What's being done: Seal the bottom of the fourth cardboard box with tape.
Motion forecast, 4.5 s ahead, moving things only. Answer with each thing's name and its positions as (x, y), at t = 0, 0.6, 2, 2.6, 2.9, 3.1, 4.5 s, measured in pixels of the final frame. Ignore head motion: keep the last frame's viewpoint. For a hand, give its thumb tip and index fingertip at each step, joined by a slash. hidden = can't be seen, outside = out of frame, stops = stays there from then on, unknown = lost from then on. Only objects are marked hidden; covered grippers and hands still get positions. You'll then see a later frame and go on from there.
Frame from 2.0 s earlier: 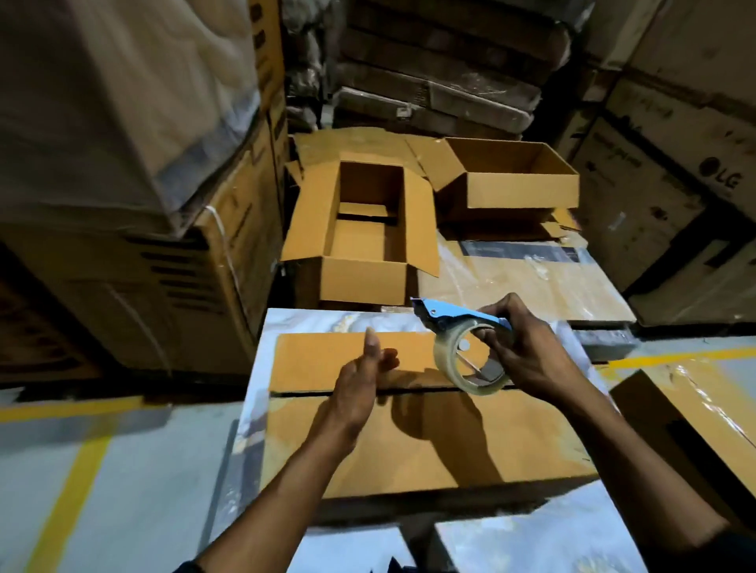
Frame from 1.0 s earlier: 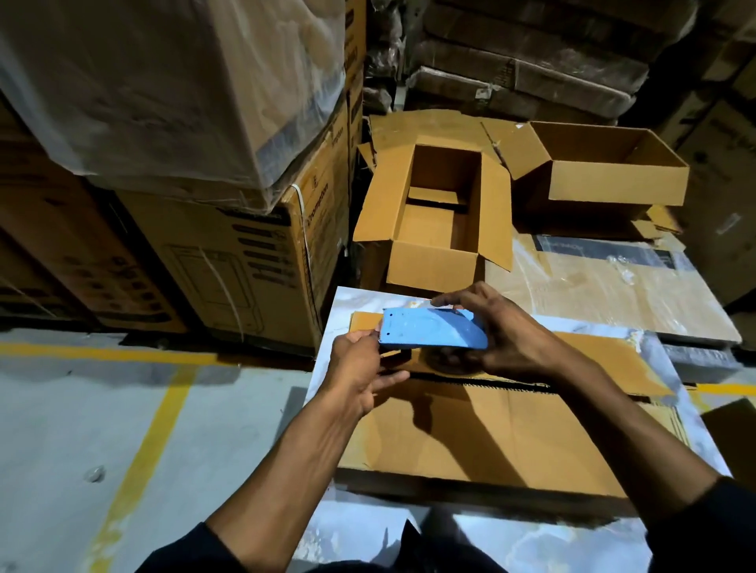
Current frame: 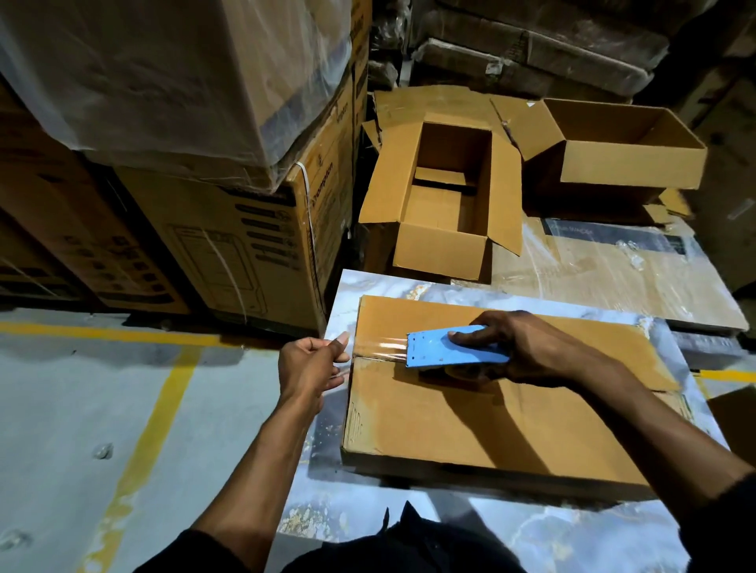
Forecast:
closed brown cardboard box: (508, 392) (508, 392) (502, 387) (507, 386) (504, 386) (508, 386) (492, 392)
blue tape dispenser with clear tape roll: (458, 352) (443, 355) (422, 357) (403, 363) (449, 368) (482, 373) (593, 389)
left hand: (345, 335)/(339, 350) (333, 344)/(329, 358) (342, 335)/(368, 335) (408, 407)/(380, 341) (407, 412)/(380, 340) (410, 413)/(382, 340) (452, 420)/(425, 348)
right hand: (480, 371)/(447, 328) (466, 369)/(431, 332) (409, 379)/(399, 316) (412, 378)/(405, 365) (472, 377)/(453, 364) (511, 385)/(490, 376) (623, 410)/(608, 402)

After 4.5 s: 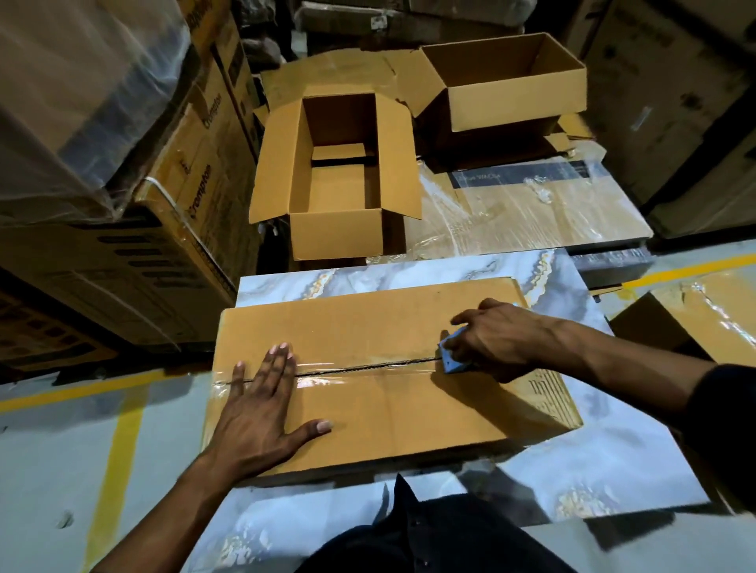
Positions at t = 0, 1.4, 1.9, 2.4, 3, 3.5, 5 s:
closed brown cardboard box: (380, 373) (369, 372) (394, 365) (424, 360) (447, 361) (457, 356) hidden
blue tape dispenser with clear tape roll: (458, 351) (450, 360) (511, 351) (510, 345) (517, 357) (479, 365) (516, 381)
left hand: (324, 420)/(294, 351) (485, 415)/(433, 343) (474, 409)/(432, 345) (619, 396)/(548, 328) (605, 402)/(546, 335) (592, 384)/(539, 335) unknown
right hand: (484, 365)/(474, 359) (470, 364)/(450, 355) (591, 328)/(566, 326) (616, 338)/(569, 328) (623, 352)/(594, 347) (562, 349)/(558, 343) unknown

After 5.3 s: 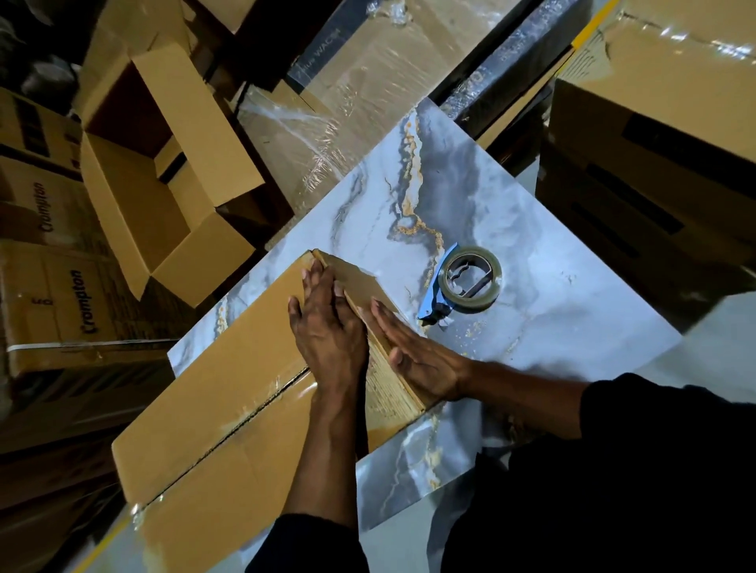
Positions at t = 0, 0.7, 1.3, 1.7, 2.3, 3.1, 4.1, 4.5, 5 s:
closed brown cardboard box: hidden (252, 422) (252, 401) (255, 321) (256, 316) (247, 328) (225, 340) stops
blue tape dispenser with clear tape roll: (463, 281) (463, 281) (463, 281) (463, 281) (461, 272) (436, 228) (347, 328) (369, 328) (367, 336)

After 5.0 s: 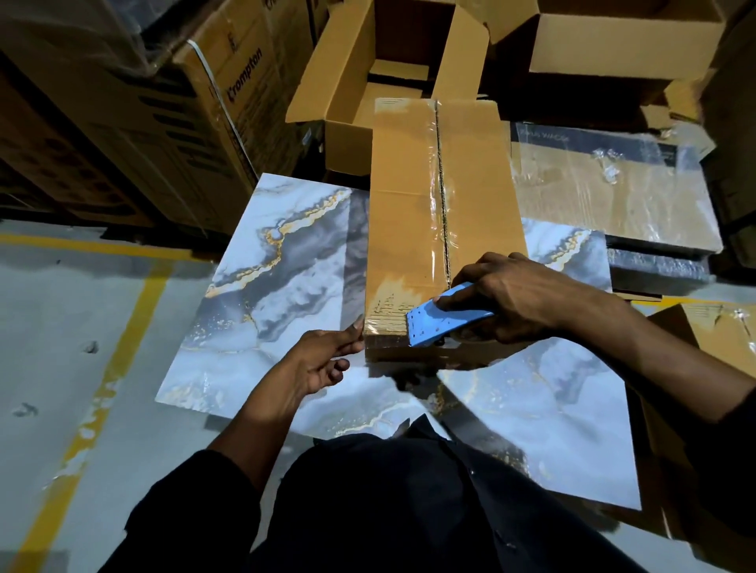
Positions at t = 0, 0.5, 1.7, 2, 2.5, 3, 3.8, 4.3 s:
closed brown cardboard box: (445, 225) (445, 225) (453, 223) (456, 227) (464, 227) (472, 233) (491, 230) (457, 228)
blue tape dispenser with clear tape roll: (455, 317) (448, 317) (525, 331) (545, 330) (634, 336) (584, 366) (569, 378) (565, 371)
left hand: (368, 324)/(363, 343) (333, 324)/(339, 332) (480, 402)/(466, 317) (527, 417)/(499, 323) (523, 418)/(502, 325) (526, 404)/(500, 327) (603, 366)/(560, 342) (554, 323)/(555, 324)
right hand: (457, 333)/(433, 298) (448, 342)/(427, 287) (556, 338)/(530, 325) (552, 355)/(517, 326) (644, 353)/(605, 329) (596, 373)/(588, 362) (577, 361)/(552, 365) (505, 383)/(526, 326)

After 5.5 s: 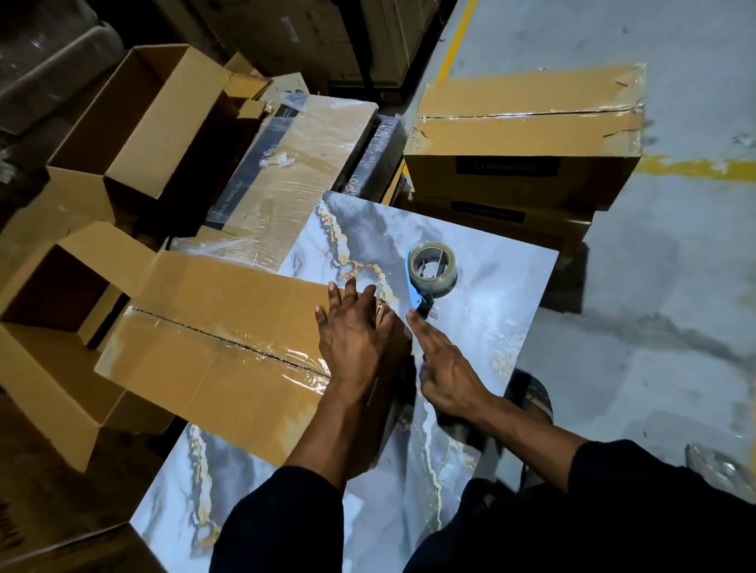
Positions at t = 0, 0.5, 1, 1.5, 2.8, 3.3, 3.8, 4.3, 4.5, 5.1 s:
closed brown cardboard box: (242, 348) (244, 355) (241, 370) (233, 372) (232, 377) (229, 378) (232, 378) (232, 376) (232, 379) (223, 391)
left hand: (392, 312)/(372, 288) (311, 392)/(301, 368) (308, 483)/(304, 435) (334, 499)/(312, 433) (329, 495)/(314, 436) (335, 484)/(317, 446) (312, 472)/(308, 436) (322, 480)/(307, 439) (314, 477)/(307, 441) (245, 445)/(211, 430)
right hand: (427, 366)/(412, 315) (379, 357)/(392, 307) (361, 405)/(327, 375) (359, 427)/(313, 407) (378, 443)/(309, 409) (364, 479)/(310, 411) (359, 456)/(309, 410) (350, 486)/(315, 409) (341, 468)/(314, 411) (306, 396)/(300, 363)

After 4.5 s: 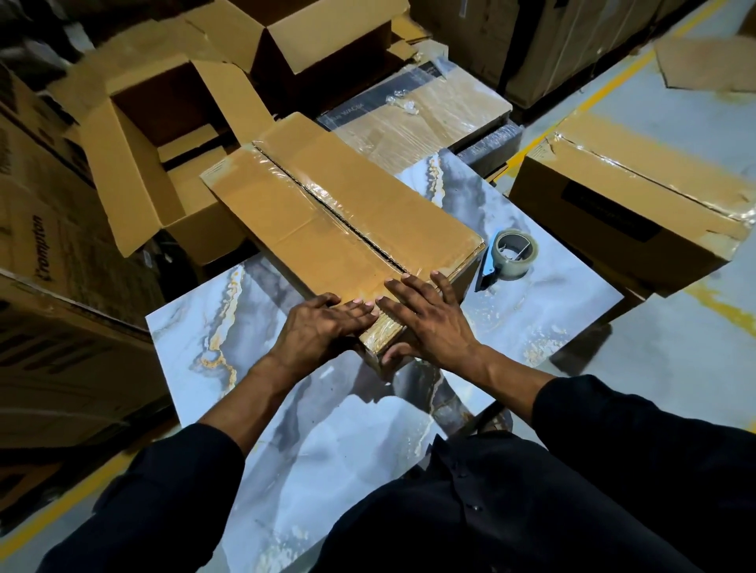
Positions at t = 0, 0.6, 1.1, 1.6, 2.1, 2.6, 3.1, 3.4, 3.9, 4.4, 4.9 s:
closed brown cardboard box: (343, 230) (340, 232) (337, 242) (297, 291) (256, 299) (234, 308) (229, 303) (246, 301) (291, 284) (354, 248) (363, 247)
blue tape dispenser with clear tape roll: (510, 256) (510, 256) (510, 256) (510, 256) (510, 256) (510, 256) (510, 256) (510, 256) (510, 256) (504, 267) (493, 271)
left hand: (362, 344)/(374, 312) (331, 284)/(304, 260) (329, 267)/(289, 262) (359, 318)/(323, 301) (291, 410)/(275, 347) (275, 359)/(233, 342) (218, 341)/(184, 332) (265, 346)/(194, 364) (275, 341)/(241, 335) (358, 282)/(294, 280) (412, 265)/(364, 268)
right hand: (386, 350)/(385, 295) (407, 271)/(408, 247) (416, 256)/(425, 236) (384, 279)/(370, 252) (360, 343)/(321, 329) (309, 308)/(301, 288) (308, 388)/(283, 379) (311, 263)/(302, 242) (393, 298)/(408, 285) (489, 239)/(467, 234) (510, 251)/(484, 248)

